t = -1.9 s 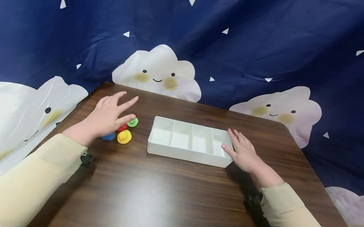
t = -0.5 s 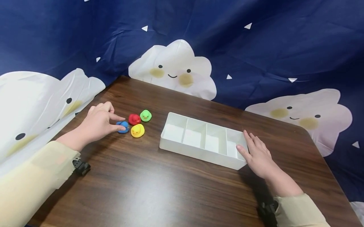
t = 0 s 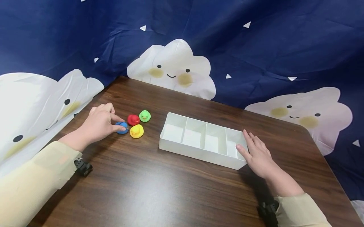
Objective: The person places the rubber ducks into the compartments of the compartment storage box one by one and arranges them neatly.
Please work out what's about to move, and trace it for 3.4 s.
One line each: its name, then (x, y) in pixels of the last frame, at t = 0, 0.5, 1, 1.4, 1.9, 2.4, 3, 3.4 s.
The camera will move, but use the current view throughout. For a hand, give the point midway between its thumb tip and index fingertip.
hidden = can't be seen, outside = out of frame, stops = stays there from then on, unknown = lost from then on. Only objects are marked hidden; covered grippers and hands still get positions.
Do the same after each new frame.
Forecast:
blue rubber duck: (122, 127) (124, 127) (124, 125) (128, 120) (141, 116) (153, 115) (168, 119) (174, 120)
left hand: (129, 127) (130, 127) (130, 124) (133, 120) (145, 116) (158, 115) (173, 119) (179, 120)

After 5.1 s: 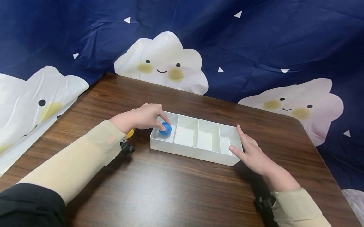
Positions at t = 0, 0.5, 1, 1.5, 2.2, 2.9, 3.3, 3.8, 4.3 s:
left hand: (172, 128) (171, 127) (170, 127) (171, 128) (170, 129) (169, 130) (169, 130) (170, 126) (140, 107)

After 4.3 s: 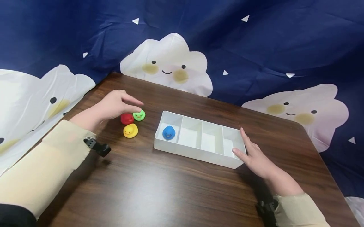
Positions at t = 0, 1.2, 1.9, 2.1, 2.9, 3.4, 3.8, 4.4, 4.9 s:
red rubber duck: (127, 118) (128, 119) (128, 118) (129, 117) (139, 112) (155, 111) (170, 116) (185, 123) (191, 127)
left hand: (146, 107) (134, 117) (134, 116) (134, 115) (144, 109) (161, 109) (175, 114) (191, 121) (196, 125)

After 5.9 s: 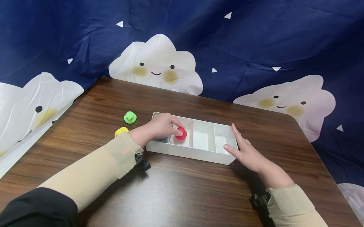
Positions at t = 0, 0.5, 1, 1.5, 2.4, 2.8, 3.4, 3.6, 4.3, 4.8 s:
left hand: (187, 131) (188, 132) (188, 134) (188, 134) (189, 131) (168, 108) (126, 106) (127, 111) (135, 116) (136, 117)

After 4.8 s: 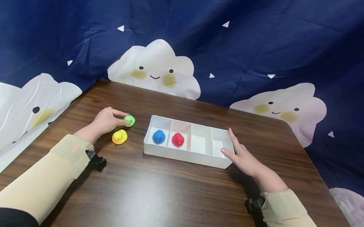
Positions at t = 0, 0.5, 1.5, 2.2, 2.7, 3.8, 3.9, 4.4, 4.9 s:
green rubber duck: (129, 120) (129, 118) (151, 116) (179, 125) (193, 131) (199, 141) (199, 142) (198, 145) (197, 145)
left hand: (134, 119) (134, 116) (157, 114) (186, 124) (200, 129) (208, 140) (207, 141) (206, 142) (205, 143)

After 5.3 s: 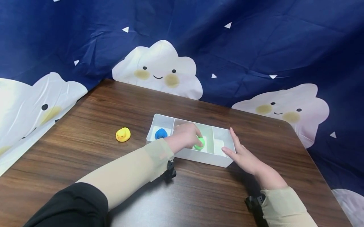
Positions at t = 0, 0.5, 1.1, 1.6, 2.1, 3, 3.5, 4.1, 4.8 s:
yellow rubber duck: (123, 134) (123, 134) (123, 134) (123, 134) (123, 134) (123, 134) (123, 134) (122, 134) (127, 126)
left hand: (206, 141) (207, 141) (206, 142) (206, 138) (195, 116) (125, 118) (126, 131) (127, 134) (131, 124)

